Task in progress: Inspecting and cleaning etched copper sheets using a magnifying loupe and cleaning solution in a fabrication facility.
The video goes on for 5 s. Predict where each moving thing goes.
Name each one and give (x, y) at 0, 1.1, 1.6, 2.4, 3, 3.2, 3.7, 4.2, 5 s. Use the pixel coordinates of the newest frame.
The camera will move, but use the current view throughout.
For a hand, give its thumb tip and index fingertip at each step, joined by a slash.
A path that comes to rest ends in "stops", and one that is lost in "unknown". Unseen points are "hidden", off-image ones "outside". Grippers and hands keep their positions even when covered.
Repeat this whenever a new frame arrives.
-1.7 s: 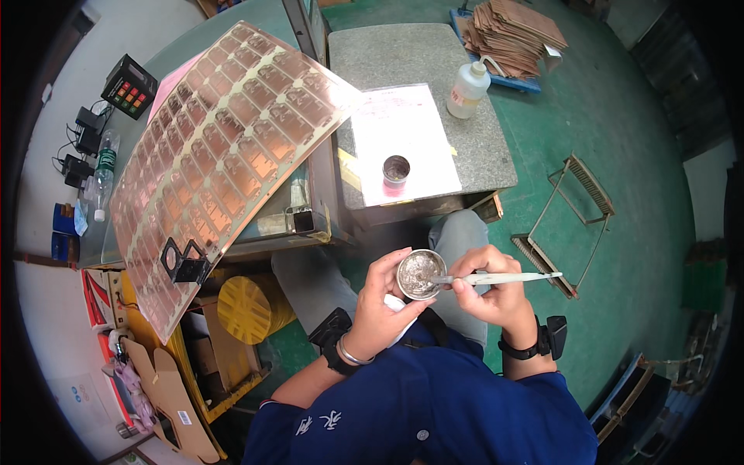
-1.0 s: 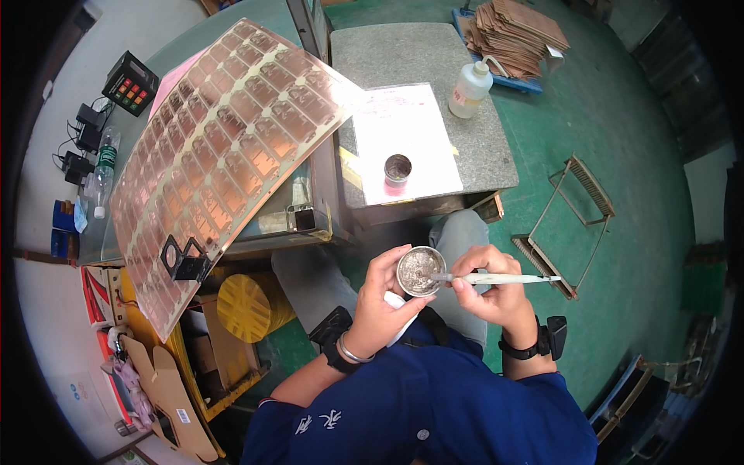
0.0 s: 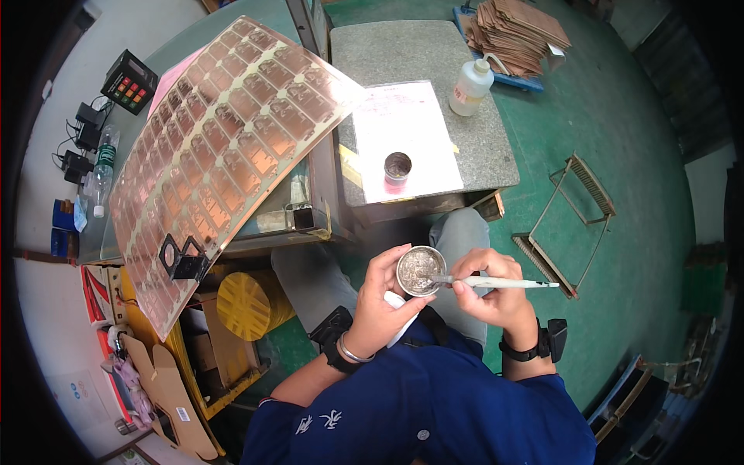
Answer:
small round metal lid: hidden (423, 273) (423, 273) (422, 272) (418, 263) (416, 261) (413, 255) (429, 219) (435, 168)
white-handled scalpel: (495, 281) (495, 277) (496, 278) (500, 281) (495, 295) (483, 284) (454, 260) (447, 244) (487, 236)
white tissue: hidden (398, 313) (398, 313) (399, 312) (398, 308) (397, 307) (396, 304) (393, 292) (392, 278)

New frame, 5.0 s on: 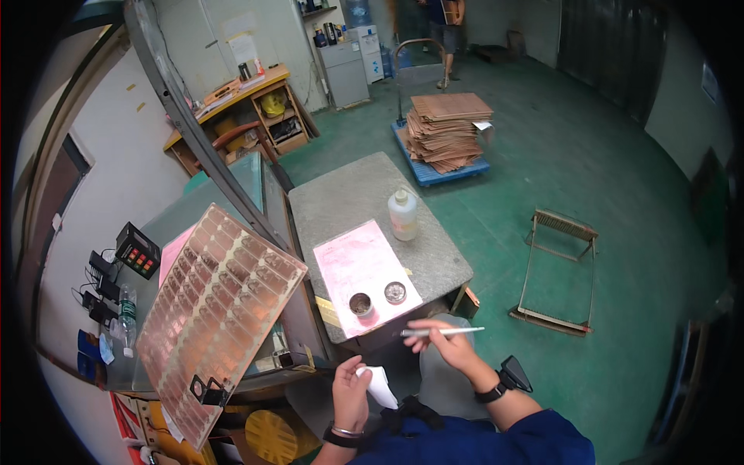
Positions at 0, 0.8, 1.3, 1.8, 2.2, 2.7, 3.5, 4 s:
white-handled scalpel: (443, 331) (463, 343) (467, 309) (603, 249) (669, 233) (687, 206) (572, 106) (501, 63)
white tissue: (378, 386) (423, 358) (415, 309) (571, 204) (655, 181) (661, 130) (544, 68) (472, 42)
left hand: (371, 374)/(362, 361) (398, 355)/(404, 346) (403, 326)/(403, 320) (545, 249)/(550, 251) (636, 227)/(633, 226) (645, 173)/(642, 173) (551, 104)/(547, 104) (477, 74)/(474, 75)
right hand: (429, 328)/(412, 324) (442, 345)/(434, 346) (449, 309)/(444, 313) (584, 245)/(578, 253) (654, 228)/(650, 231) (677, 195)/(673, 203) (559, 100)/(553, 104) (487, 61)/(482, 62)

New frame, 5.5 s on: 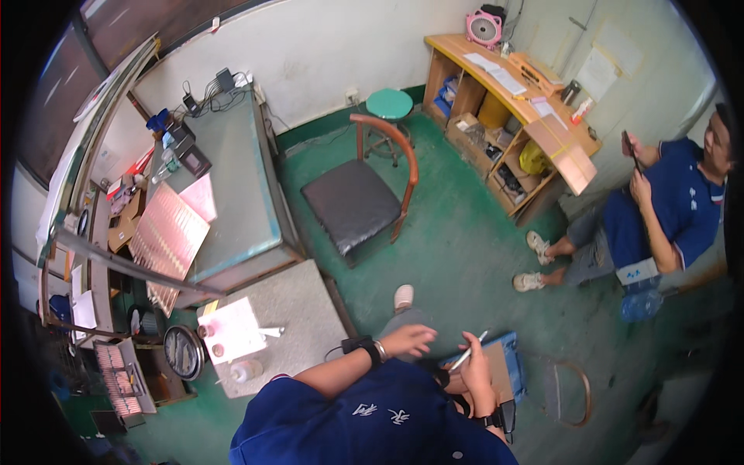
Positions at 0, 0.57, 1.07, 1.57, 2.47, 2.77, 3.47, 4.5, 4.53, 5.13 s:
white-handled scalpel: (467, 352) (442, 195) (410, 136) (370, 167) (465, 192) (398, 167) (419, 156) (410, 141) stops
left hand: (427, 334)/(432, 334) (445, 207)/(450, 214) (419, 141)/(422, 143) (379, 164)/(381, 165) (453, 187)/(455, 189) (397, 159)/(398, 164) (419, 148)/(419, 152) (409, 132)/(410, 135) (407, 133)/(408, 136) (405, 136)/(405, 139)
right hand: (467, 355)/(466, 334) (467, 215)/(463, 190) (490, 188)/(485, 185) (439, 129)/(437, 131) (275, 107)/(273, 109) (268, 109)/(264, 110) (268, 113)/(266, 115) (274, 104)/(270, 105) (274, 105)/(270, 105) (287, 121)/(282, 124)

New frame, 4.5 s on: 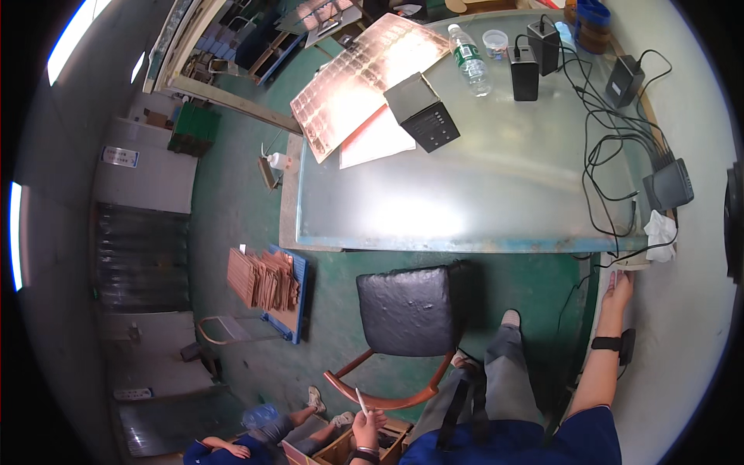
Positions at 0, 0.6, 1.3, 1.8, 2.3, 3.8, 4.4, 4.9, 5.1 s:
white-handled scalpel: (363, 405) (370, 402) (344, 413) (353, 406) (356, 427) (311, 305) (310, 296) (301, 234) (302, 233)
left hand: (370, 413)/(373, 412) (376, 410)/(380, 407) (353, 415)/(359, 413) (360, 411)/(363, 407) (361, 432)/(364, 429) (249, 349)/(253, 346) (243, 283)/(250, 284) (234, 245)/(241, 248) (235, 225)/(242, 227)
right hand: (621, 273)/(631, 262) (580, 286)/(586, 273) (529, 339)/(530, 327) (535, 343)/(535, 334) (418, 344)/(411, 333) (307, 304)/(311, 299) (303, 301)/(311, 304) (295, 235)/(301, 238) (297, 232)/(303, 237)

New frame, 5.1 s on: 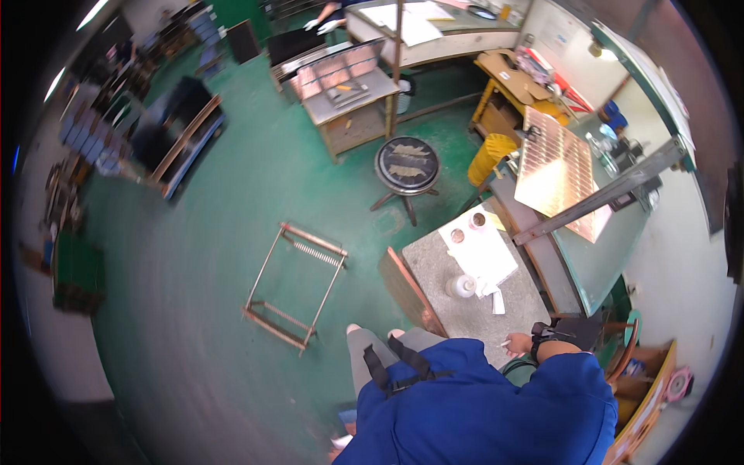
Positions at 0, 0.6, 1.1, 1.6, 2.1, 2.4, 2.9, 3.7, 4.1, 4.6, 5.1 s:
white-handled scalpel: (507, 343) (472, 411) hidden hidden hidden hidden hidden hidden (357, 232) (388, 192) (428, 208)
left hand: (337, 423)/(341, 419) (211, 264)/(217, 265) (397, 138)/(406, 145) (422, 21)/(431, 26) (513, 53)/(522, 60) (527, 111)/(532, 119) (453, 217)/(452, 234) (426, 186)/(423, 195) (492, 148)/(493, 153) (533, 131)/(537, 142) (531, 134)/(534, 141)
right hand: (503, 347)/(504, 348) (463, 416)/(460, 417) (421, 382)/(422, 387) (404, 260)/(401, 268) (326, 289)/(320, 295) (301, 266)/(293, 270) (298, 212)/(289, 210) (309, 207)/(305, 209) (362, 235)/(361, 238) (402, 197)/(401, 204) (444, 213)/(446, 220)

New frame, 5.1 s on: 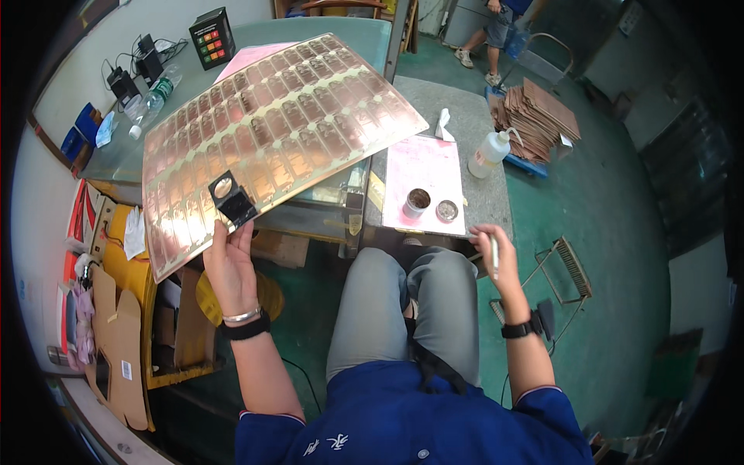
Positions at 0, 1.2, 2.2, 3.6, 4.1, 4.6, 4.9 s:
small round metal lid: (446, 210) hidden hidden hidden (470, 172) (480, 208) (479, 209)
white-handled scalpel: (494, 256) (466, 202) (451, 158) (447, 127) (467, 181) (513, 241) (481, 225)
white tissue: (444, 124) (444, 124) (444, 124) (419, 112) (440, 162) stops
pink sheet in plastic sleeve: (424, 184) (423, 182) (420, 144) (424, 126) stops
etched copper sheet: (270, 139) (277, 153) (277, 153) (277, 153) (277, 153) (269, 136) (262, 134)
left hand: (214, 224)/(220, 211) (419, 231)/(398, 201) (412, 231)/(396, 207) (412, 250)/(399, 226) (322, 281)/(316, 266) (195, 251)/(202, 230) (206, 247)/(205, 231)
right hand: (478, 235)/(477, 228) (453, 207)/(468, 188) (449, 151)/(455, 153) (441, 120)/(449, 117) (463, 173)/(467, 167) (509, 225)/(509, 219) (471, 220)/(490, 205)

